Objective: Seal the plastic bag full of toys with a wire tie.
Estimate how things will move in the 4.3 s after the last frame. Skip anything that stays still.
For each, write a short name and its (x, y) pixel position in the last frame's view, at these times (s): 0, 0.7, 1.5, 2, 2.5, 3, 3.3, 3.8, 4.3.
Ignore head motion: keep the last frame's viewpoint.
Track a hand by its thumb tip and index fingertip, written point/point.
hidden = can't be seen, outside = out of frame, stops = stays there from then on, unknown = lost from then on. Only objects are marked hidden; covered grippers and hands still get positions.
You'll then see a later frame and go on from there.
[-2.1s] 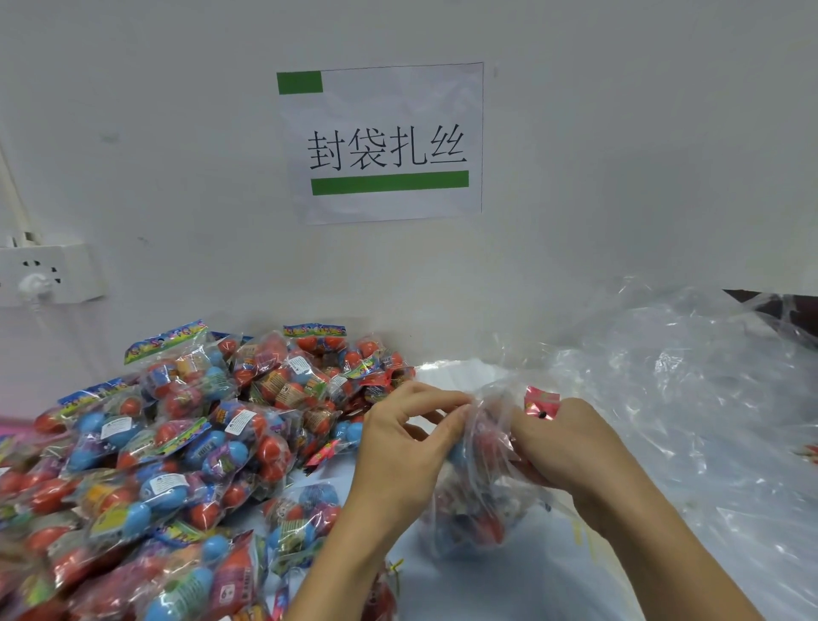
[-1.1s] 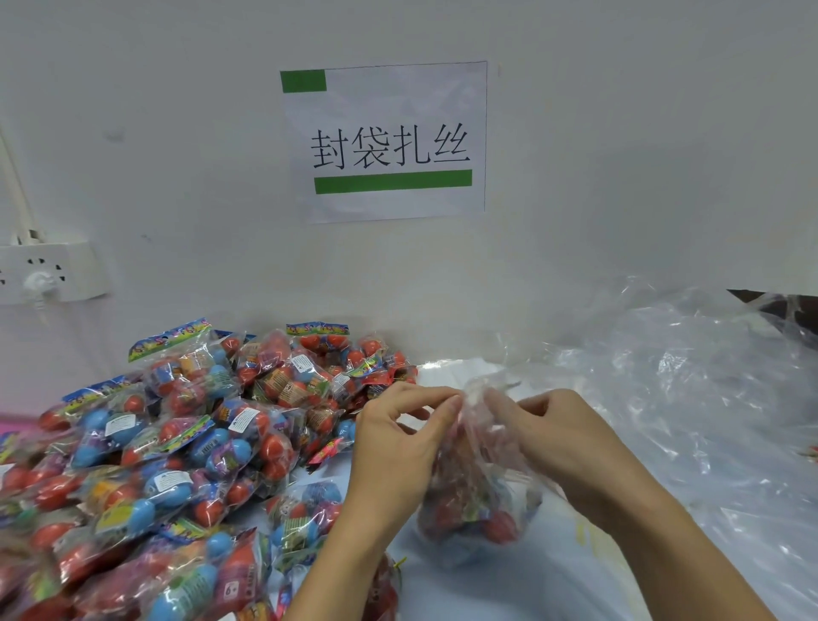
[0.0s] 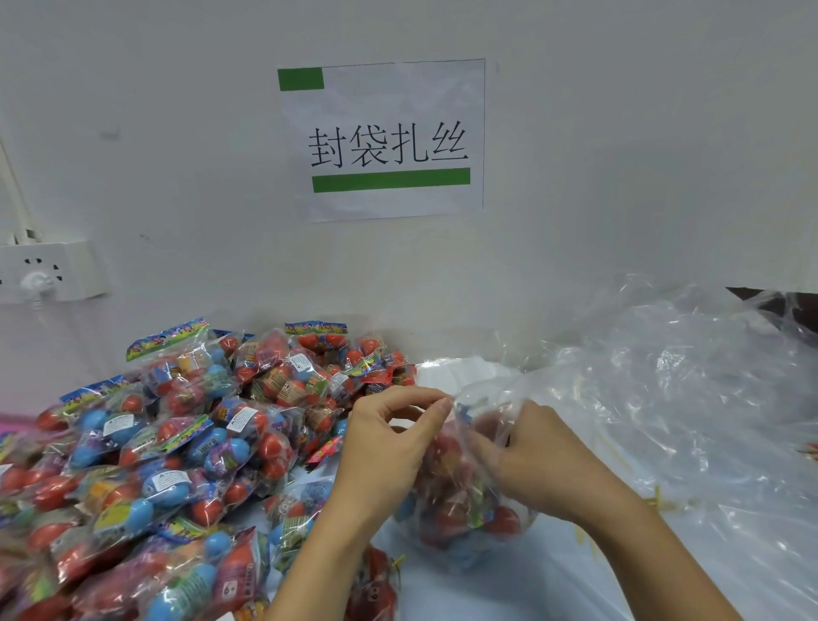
toy packet with red header card: (452, 458) (434, 460) (430, 470) (435, 463) (432, 462) (430, 466) (428, 460) (426, 471) (420, 469)
left hand: (448, 400)/(457, 397) (410, 390)/(428, 387) (403, 429)/(418, 437) (392, 433)/(400, 441) (392, 433)/(408, 438) (390, 430)/(409, 437) (381, 428)/(396, 427) (417, 433)/(432, 436) (420, 406)/(429, 379)
right hand: (453, 414)/(466, 464) (455, 429)/(456, 454) (473, 447)/(486, 472) (480, 443)/(489, 479) (455, 438)/(448, 464) (450, 448)/(436, 444) (460, 419)/(444, 430) (517, 405)/(470, 422) (543, 465)/(511, 428)

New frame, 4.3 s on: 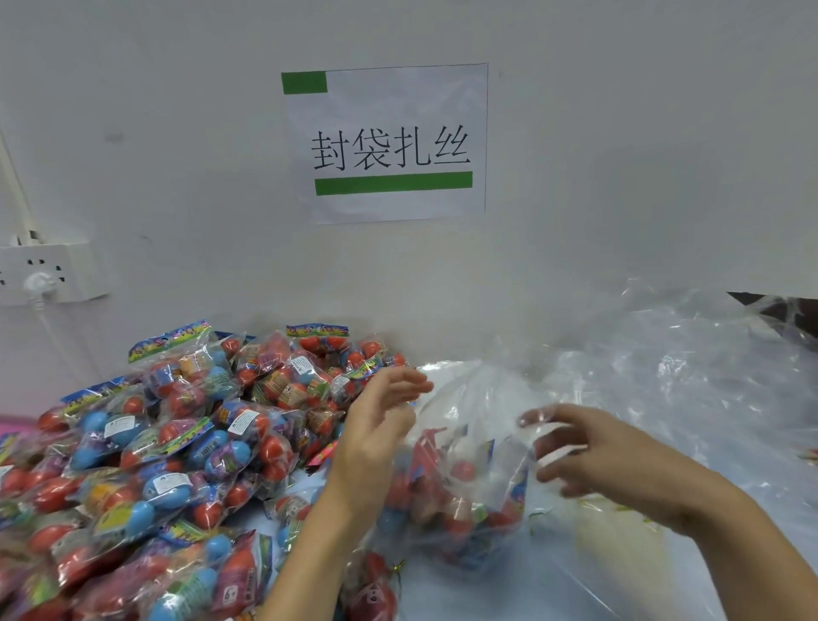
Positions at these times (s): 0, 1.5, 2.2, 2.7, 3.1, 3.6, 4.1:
clear plastic bag of toys: (455, 493) (463, 490) (458, 500) (462, 516) (458, 530) (489, 485) (479, 468)
left hand: (422, 410)/(431, 383) (442, 405)/(441, 422) (438, 400)/(448, 408) (455, 408)/(450, 418) (471, 437)/(465, 427) (481, 427)/(439, 403) (490, 440)/(455, 396)
right hand: (544, 471)/(513, 432) (493, 393)/(482, 408) (425, 477)/(434, 414) (422, 482)/(420, 441) (430, 494)/(414, 473) (482, 420)/(467, 427) (483, 406)/(465, 393)

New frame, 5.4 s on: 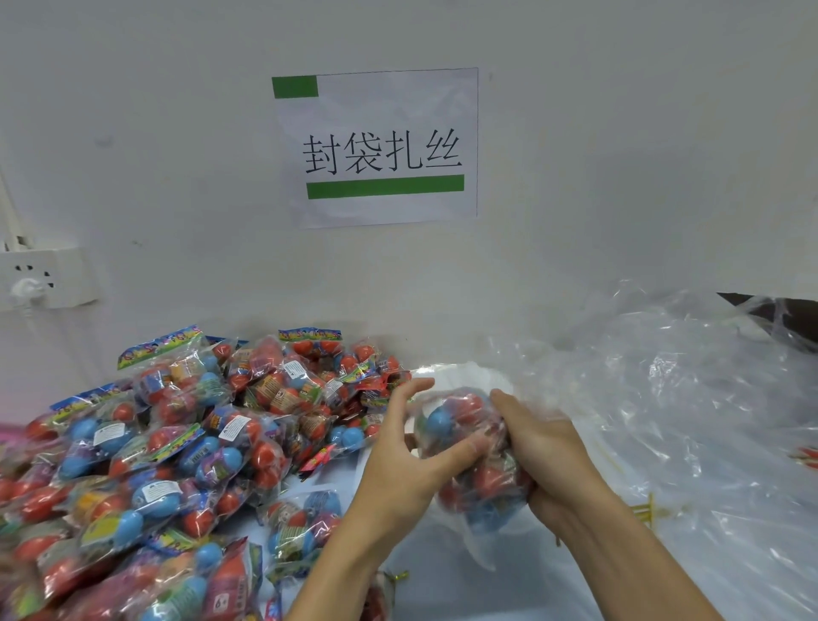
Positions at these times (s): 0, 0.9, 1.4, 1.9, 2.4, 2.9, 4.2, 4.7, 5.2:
clear plastic bag of toys: (473, 464) (479, 470) (482, 436) (451, 448) (488, 436) (471, 427) (489, 442) (482, 445) (487, 483)
left hand: (491, 449)/(446, 381) (419, 399)/(466, 432) (499, 485)/(471, 399) (430, 389)/(463, 410) (450, 428)/(454, 389) (485, 479)/(462, 410) (501, 518)/(475, 390) (480, 453)/(473, 417) (456, 433)/(433, 373)
right hand: (485, 396)/(472, 417) (509, 372)/(473, 394) (513, 393)/(487, 398) (492, 356)/(465, 411) (535, 378)/(510, 389) (517, 364)/(497, 399) (535, 392)/(513, 386) (518, 420)/(511, 431) (487, 425)/(462, 436)

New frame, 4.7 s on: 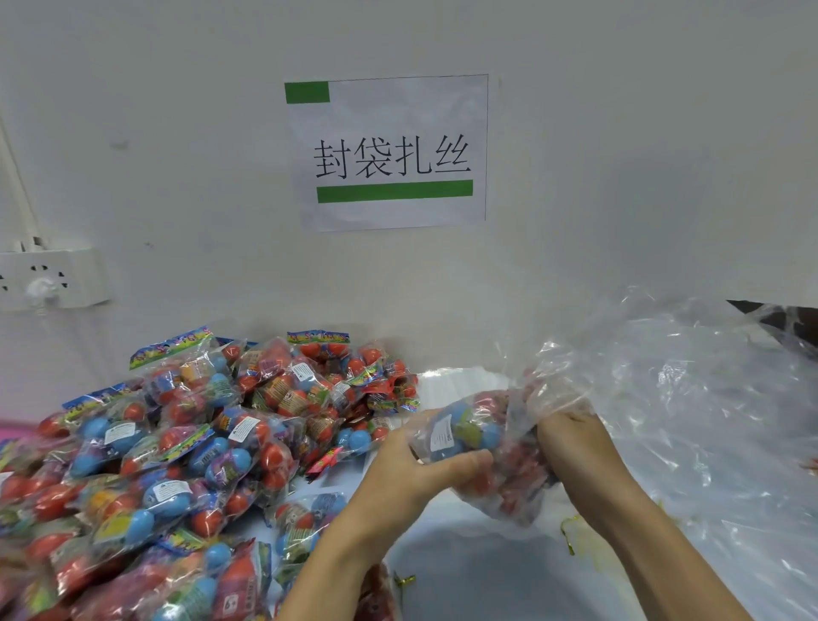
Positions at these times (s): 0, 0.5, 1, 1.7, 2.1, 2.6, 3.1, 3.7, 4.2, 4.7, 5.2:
clear plastic bag of toys: (491, 451) (496, 489) (458, 537) (451, 526) (460, 522) (460, 526) (465, 519) (466, 520) (472, 520) stops
gold wire twist tie: hidden hidden hidden hidden hidden hidden hidden (556, 513) (487, 453) (484, 457) (476, 457)
left hand: (489, 459)/(482, 422) (466, 438)/(442, 377) (432, 399)/(446, 417) (435, 406)/(432, 424) (433, 432)/(448, 449) (462, 436)/(480, 446) (450, 431)/(452, 449) (455, 434)/(460, 452) (472, 429)/(482, 436) (472, 425)/(486, 430) (465, 422)/(482, 441)
right hand: (526, 426)/(520, 437) (495, 430)/(470, 441) (420, 458)/(446, 501) (442, 429)/(436, 459) (447, 432)/(446, 447) (462, 443)/(464, 454) (555, 469)/(540, 480) (580, 508)/(585, 516) (492, 450)/(497, 472) (457, 443)/(468, 472) (485, 440)/(465, 452)

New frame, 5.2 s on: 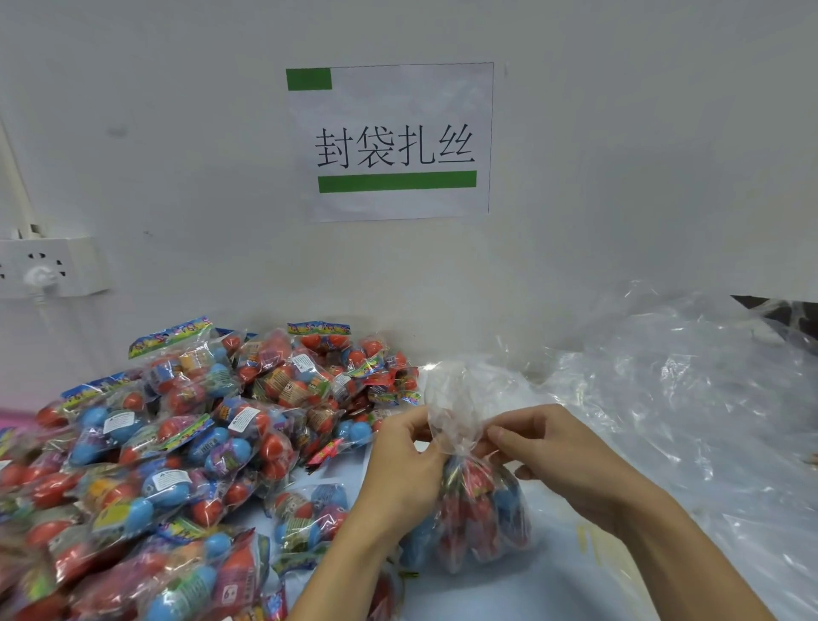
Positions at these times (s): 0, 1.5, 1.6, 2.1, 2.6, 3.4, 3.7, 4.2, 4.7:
gold wire twist tie: (478, 448) (455, 456) (451, 456) (444, 445) (465, 436) (474, 431) (469, 432) (465, 432) (461, 429)
left hand: (467, 414)/(485, 432) (463, 433)/(476, 430) (469, 436)/(478, 427) (458, 424)/(476, 428) (459, 436)/(465, 422) (455, 436)/(477, 426) (456, 438)/(478, 431) (458, 430)/(462, 429) (458, 429)/(465, 438)
right hand: (487, 432)/(467, 443) (450, 451)/(450, 447) (450, 452)/(449, 448) (450, 458)/(446, 448) (463, 442)/(463, 457) (479, 441)/(476, 454) (473, 440)/(468, 450) (467, 432)/(461, 441) (461, 424)/(457, 437)

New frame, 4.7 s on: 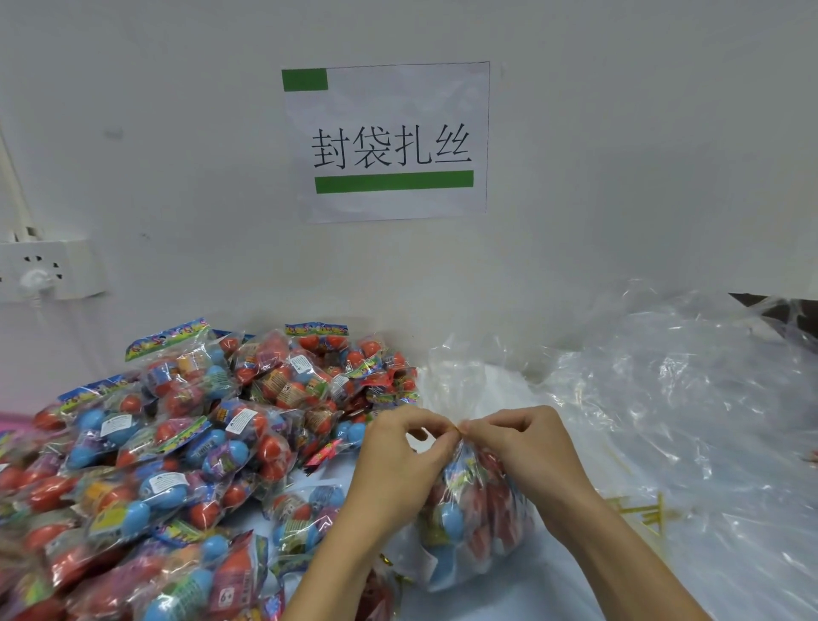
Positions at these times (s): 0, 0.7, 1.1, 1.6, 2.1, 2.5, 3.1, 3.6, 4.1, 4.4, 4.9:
clear plastic bag of toys: (473, 510) (462, 502) (456, 494) (462, 495) (468, 493) (468, 484) (467, 500) (461, 504) (465, 492) stops
left hand: (456, 429)/(463, 439) (448, 422)/(449, 433) (445, 416)/(455, 438) (454, 423)/(455, 427) (459, 422)/(471, 411) (457, 418)/(469, 413) (454, 421)/(463, 429) (452, 426)/(459, 433) (449, 420)/(456, 428) stops
right hand: (459, 424)/(455, 437) (454, 421)/(445, 427) (448, 420)/(443, 429) (460, 421)/(455, 431) (465, 414)/(462, 422) (466, 408)/(462, 417) (462, 416)/(457, 420) (460, 425)/(453, 427) stops

